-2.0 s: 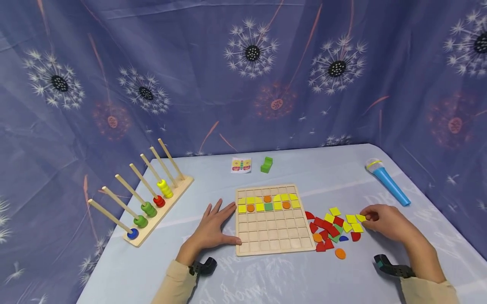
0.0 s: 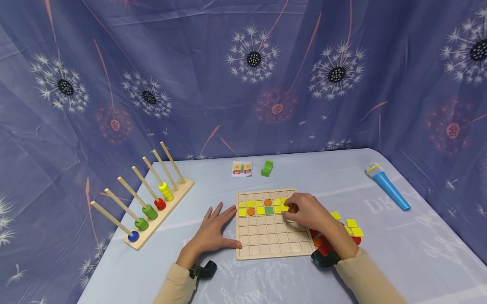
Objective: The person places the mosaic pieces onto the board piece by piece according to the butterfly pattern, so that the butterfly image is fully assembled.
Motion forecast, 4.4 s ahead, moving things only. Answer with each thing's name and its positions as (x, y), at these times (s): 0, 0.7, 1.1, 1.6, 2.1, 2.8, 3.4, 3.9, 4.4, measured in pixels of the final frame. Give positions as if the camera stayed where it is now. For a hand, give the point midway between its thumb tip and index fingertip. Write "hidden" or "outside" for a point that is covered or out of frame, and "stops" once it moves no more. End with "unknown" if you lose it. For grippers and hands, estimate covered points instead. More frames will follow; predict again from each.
yellow quarter-circle tile: (285, 209) (261, 212) (250, 218) (245, 220) stops
right hand: (285, 213) (262, 218) (250, 223) (244, 224) (243, 223) (282, 214) (329, 213) (337, 218) (334, 213)

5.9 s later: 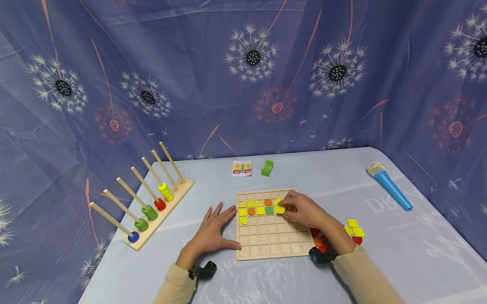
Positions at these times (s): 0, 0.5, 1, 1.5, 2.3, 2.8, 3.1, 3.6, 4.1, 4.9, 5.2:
yellow square tile: (280, 209) (267, 214) (254, 219) stops
yellow square tile: (329, 222) (329, 222) (329, 222) (329, 222) (329, 222) (329, 222) (329, 222) (329, 222) (329, 217) (319, 212) (305, 212)
right hand: (282, 212) (267, 216) (255, 221) (253, 222) (266, 220) (300, 217) (321, 218) (329, 218) (328, 220) (317, 216) (304, 216)

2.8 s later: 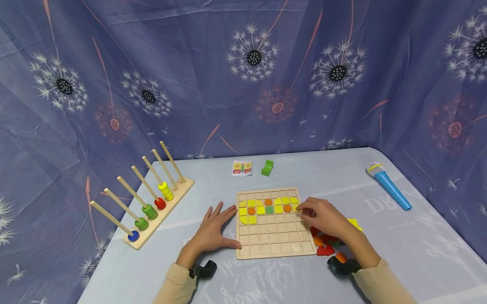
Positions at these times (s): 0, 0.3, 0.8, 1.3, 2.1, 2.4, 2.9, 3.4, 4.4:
yellow square tile: (329, 221) (329, 221) (329, 221) (329, 216) (319, 212) (305, 212) (288, 211) (275, 211) (261, 219)
right hand: (300, 216) (321, 218) (329, 218) (327, 219) (317, 216) (304, 215) (286, 215) (272, 214) (260, 223)

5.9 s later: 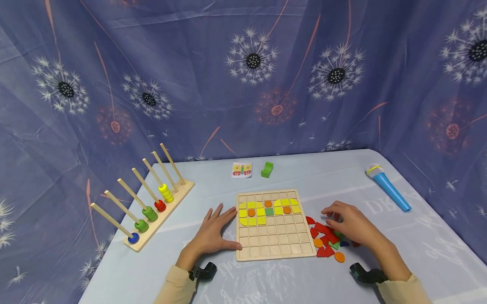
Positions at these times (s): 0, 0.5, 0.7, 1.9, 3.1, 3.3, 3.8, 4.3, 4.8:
green square tile: (337, 234) (337, 234) (333, 231) (328, 223) (286, 216) (280, 218) (270, 220) stops
right hand: (325, 222) (334, 236) (333, 234) (326, 228) (284, 221) (278, 222) (269, 224) (283, 222) (314, 230)

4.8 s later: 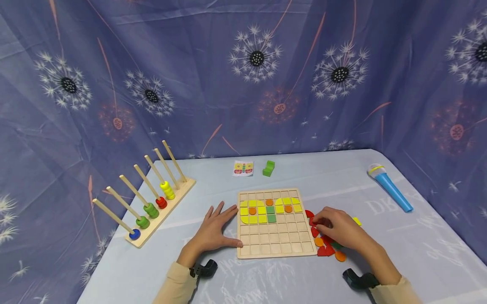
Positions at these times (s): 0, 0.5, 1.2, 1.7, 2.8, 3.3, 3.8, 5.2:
yellow quarter-circle tile: hidden hidden hidden hidden (366, 228) (363, 230) (360, 230) (305, 214)
right hand: (316, 229) (334, 237) (335, 243) (336, 242) (365, 232) (364, 234) (360, 235) (305, 219)

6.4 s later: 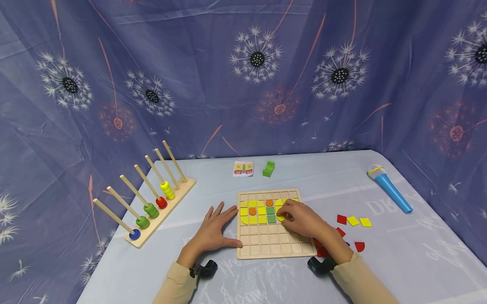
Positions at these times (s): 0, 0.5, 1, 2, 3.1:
right hand: (281, 222) (289, 217) (320, 215) (354, 225) (345, 222)

